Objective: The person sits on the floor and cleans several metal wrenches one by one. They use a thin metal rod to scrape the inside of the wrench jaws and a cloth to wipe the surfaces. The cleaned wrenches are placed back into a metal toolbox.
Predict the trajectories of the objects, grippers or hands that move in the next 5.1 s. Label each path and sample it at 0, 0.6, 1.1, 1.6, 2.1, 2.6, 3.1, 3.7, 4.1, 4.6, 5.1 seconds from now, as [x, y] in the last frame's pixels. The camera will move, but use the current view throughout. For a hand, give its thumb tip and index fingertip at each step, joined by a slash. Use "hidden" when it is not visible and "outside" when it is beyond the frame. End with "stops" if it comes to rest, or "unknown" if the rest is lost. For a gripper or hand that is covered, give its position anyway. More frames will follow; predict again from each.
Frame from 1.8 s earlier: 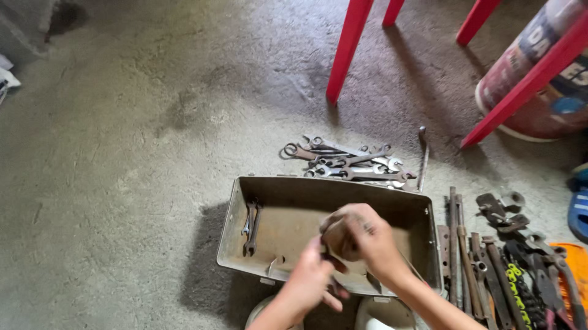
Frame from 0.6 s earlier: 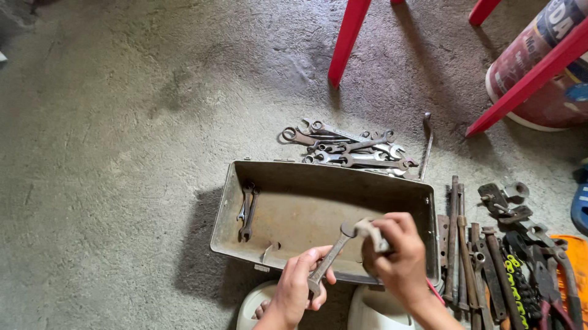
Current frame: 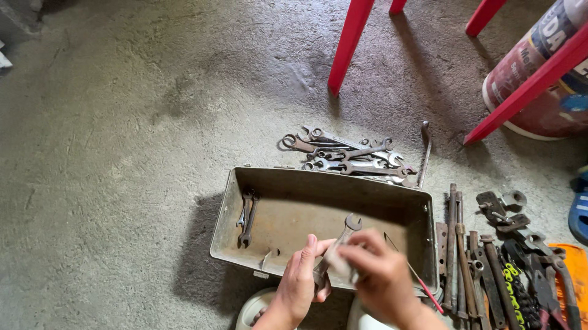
rusty open-end wrench: [337, 248] [337, 249] [320, 246] [315, 243] [317, 247] [313, 243] [327, 267] [337, 268] [336, 259] [331, 250] [340, 258]
dirty beige cloth: [342, 263] [335, 296] [440, 240] [441, 231] [437, 221] stops
thin metal rod with red handle: [414, 273] [414, 273] [414, 273] [414, 273] [411, 257] [393, 243] [382, 254] [373, 259] [386, 250] [384, 242] [373, 259]
left hand: [307, 236]/[345, 246] [309, 235]/[343, 243] [307, 247]/[325, 235] [303, 246]/[319, 233] [298, 244]/[321, 235] [293, 241]/[318, 233] [293, 233]/[334, 262] [301, 230]/[340, 264] [305, 220]/[342, 256] [299, 211]/[337, 248] [308, 238]/[345, 253]
right hand: [357, 268]/[338, 251] [336, 299]/[323, 283] [435, 243]/[442, 228] [461, 218]/[450, 215] [406, 274]/[418, 264] [411, 254]/[409, 247] [397, 260]/[394, 250] [397, 261]/[392, 252] [402, 253]/[395, 242] [408, 246]/[401, 236] [401, 257]/[397, 246]

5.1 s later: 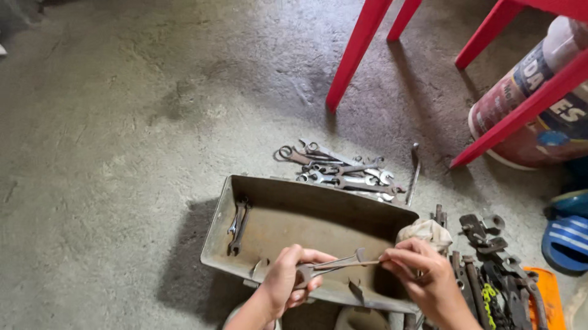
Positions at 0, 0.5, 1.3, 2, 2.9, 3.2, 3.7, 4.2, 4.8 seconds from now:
rusty open-end wrench: [331, 266] [329, 262] [335, 254] [319, 251] [315, 252] [320, 257] [319, 256] [317, 254] [310, 248]
thin metal rod with red handle: [366, 263] [373, 265] [383, 256] [365, 252] [359, 253] [347, 256] [345, 254] [343, 253] [370, 251]
left hand: [301, 245]/[336, 261] [307, 256]/[333, 257] [309, 222]/[336, 252] [298, 236]/[322, 246] [290, 236]/[315, 249] [294, 236]/[317, 252] [292, 236]/[315, 252] [290, 234]/[314, 250] [283, 234]/[308, 246]
right hand: [389, 268]/[385, 257] [393, 271]/[390, 260] [407, 261]/[403, 247] [382, 257]/[381, 247] [378, 258]/[375, 249] [369, 262]/[364, 252] [363, 260]/[358, 253] [363, 256]/[356, 251] [391, 258]/[386, 249]

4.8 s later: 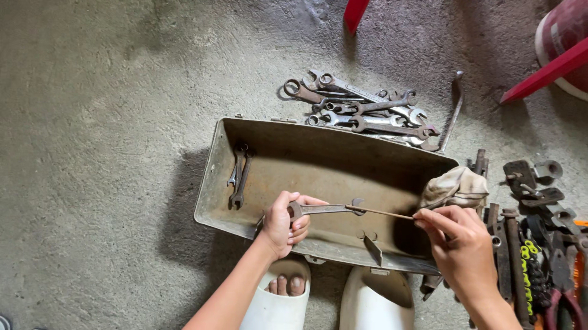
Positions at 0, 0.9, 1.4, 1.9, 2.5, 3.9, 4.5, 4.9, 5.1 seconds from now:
rusty open-end wrench: [325, 209] [324, 212] [316, 208] [310, 202] hidden [348, 219] [358, 223] [346, 202] [351, 205]
dirty beige cloth: [455, 191] [455, 191] [455, 191] [455, 191] [357, 234] [371, 213] [394, 203] [445, 204] [436, 208]
thin metal rod with red handle: [397, 215] [389, 220] [407, 212] [397, 257] stops
left hand: [294, 193]/[323, 206] [292, 193]/[323, 208] [278, 192]/[312, 205] [274, 191]/[307, 200] [326, 207]/[352, 216] [332, 210]/[351, 213] [329, 215]/[358, 222] [343, 237]/[334, 200] [344, 238]/[339, 205]
right hand: [422, 224]/[418, 214] [414, 226]/[410, 215] [439, 222]/[434, 210] [428, 217]/[450, 203] [369, 233]/[353, 214] [379, 227]/[360, 206] [403, 204]/[392, 190] [466, 200]/[466, 184] [452, 203]/[453, 189]

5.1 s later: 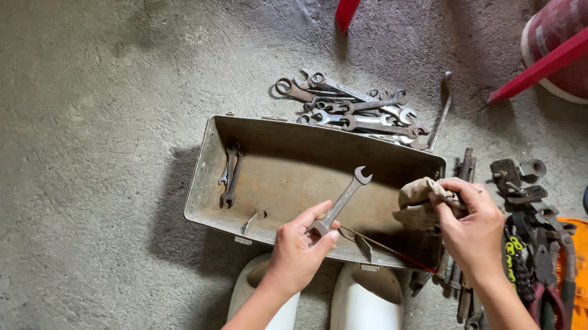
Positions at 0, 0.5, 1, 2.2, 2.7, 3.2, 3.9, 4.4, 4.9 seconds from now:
rusty open-end wrench: [342, 202] [335, 231] [330, 233] [335, 235] [309, 225] [308, 219] [314, 222] [337, 235] [334, 237]
dirty beige cloth: [424, 204] [366, 224] [364, 222] [425, 199] [384, 198] stops
thin metal rod with red handle: [388, 249] [388, 249] [388, 249] [388, 249] [380, 247] [364, 230] [355, 226] [351, 227] [355, 232]
left hand: [336, 234]/[330, 202] [342, 239]/[347, 215] [328, 236]/[322, 200] [338, 240]/[335, 225] [311, 224]/[316, 228] [311, 220]/[315, 215] [319, 224]/[322, 219] [344, 243]/[343, 226] [341, 246]/[343, 225]
right hand: [439, 199]/[441, 184] [366, 232]/[363, 212] [370, 234]/[363, 210] [434, 205]/[433, 179] [392, 252]/[395, 245] [384, 240]/[386, 240] [373, 231]/[370, 230] [369, 236]/[363, 232] [373, 240]/[367, 237]

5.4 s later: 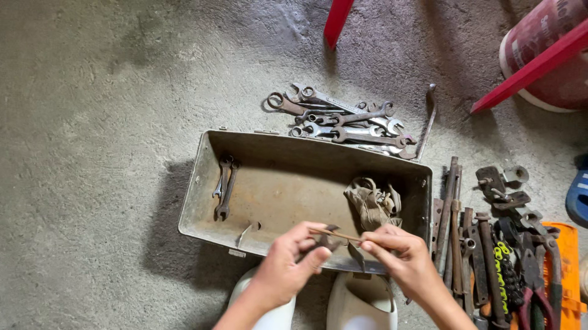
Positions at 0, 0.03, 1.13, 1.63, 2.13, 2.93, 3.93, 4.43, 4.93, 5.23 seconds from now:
rusty open-end wrench: [321, 242] [317, 240] [323, 244] [322, 245] [323, 249] [331, 252] [308, 237] [329, 254] [332, 250] [337, 252]
thin metal rod with red handle: [351, 238] [353, 237] [331, 240] [330, 241] [342, 245] [335, 246] [366, 241] [345, 251] [360, 245] [346, 250]
left hand: [331, 250]/[331, 232] [327, 247]/[328, 230] [325, 257]/[331, 233] [322, 257]/[326, 232] [321, 261]/[329, 239] [335, 265]/[342, 241] [308, 251]/[314, 225] [328, 272]/[335, 245] [336, 263]/[343, 238] [340, 268]/[343, 243]
right hand: [365, 245]/[358, 237] [367, 245]/[360, 236] [350, 255]/[346, 247] [350, 258]/[346, 244] [356, 259]/[351, 246] [361, 257]/[352, 243] [388, 253]/[385, 248] [365, 257]/[361, 254] [373, 249]/[369, 247] [365, 254]/[362, 249]

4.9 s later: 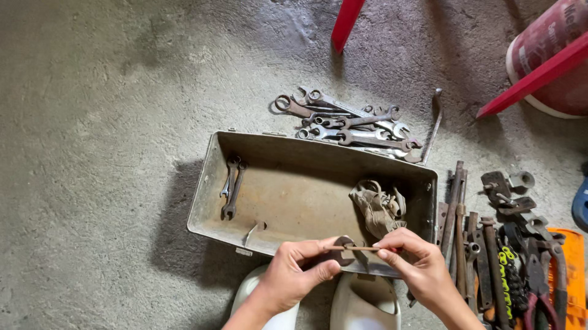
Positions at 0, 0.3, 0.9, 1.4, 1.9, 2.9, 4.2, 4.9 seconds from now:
rusty open-end wrench: [336, 253] [341, 256] [334, 249] [333, 243] [328, 241] [317, 240] [334, 256] [327, 243]
thin metal rod with red handle: [365, 248] [350, 254] [346, 238] [324, 224] [338, 229] [362, 234] [328, 237] [345, 248]
left hand: [341, 266]/[347, 242] [344, 271]/[348, 246] [338, 262]/[342, 246] [335, 253]/[341, 236] [333, 253]/[338, 234] [322, 251]/[328, 229] [333, 269]/[339, 250] [321, 250]/[330, 230]
right hand: [378, 253]/[373, 251] [369, 257]/[366, 253] [364, 249]/[360, 244] [353, 243]/[354, 238] [360, 244]/[359, 239] [382, 252]/[375, 244] [362, 254]/[356, 247] [370, 260]/[358, 245]

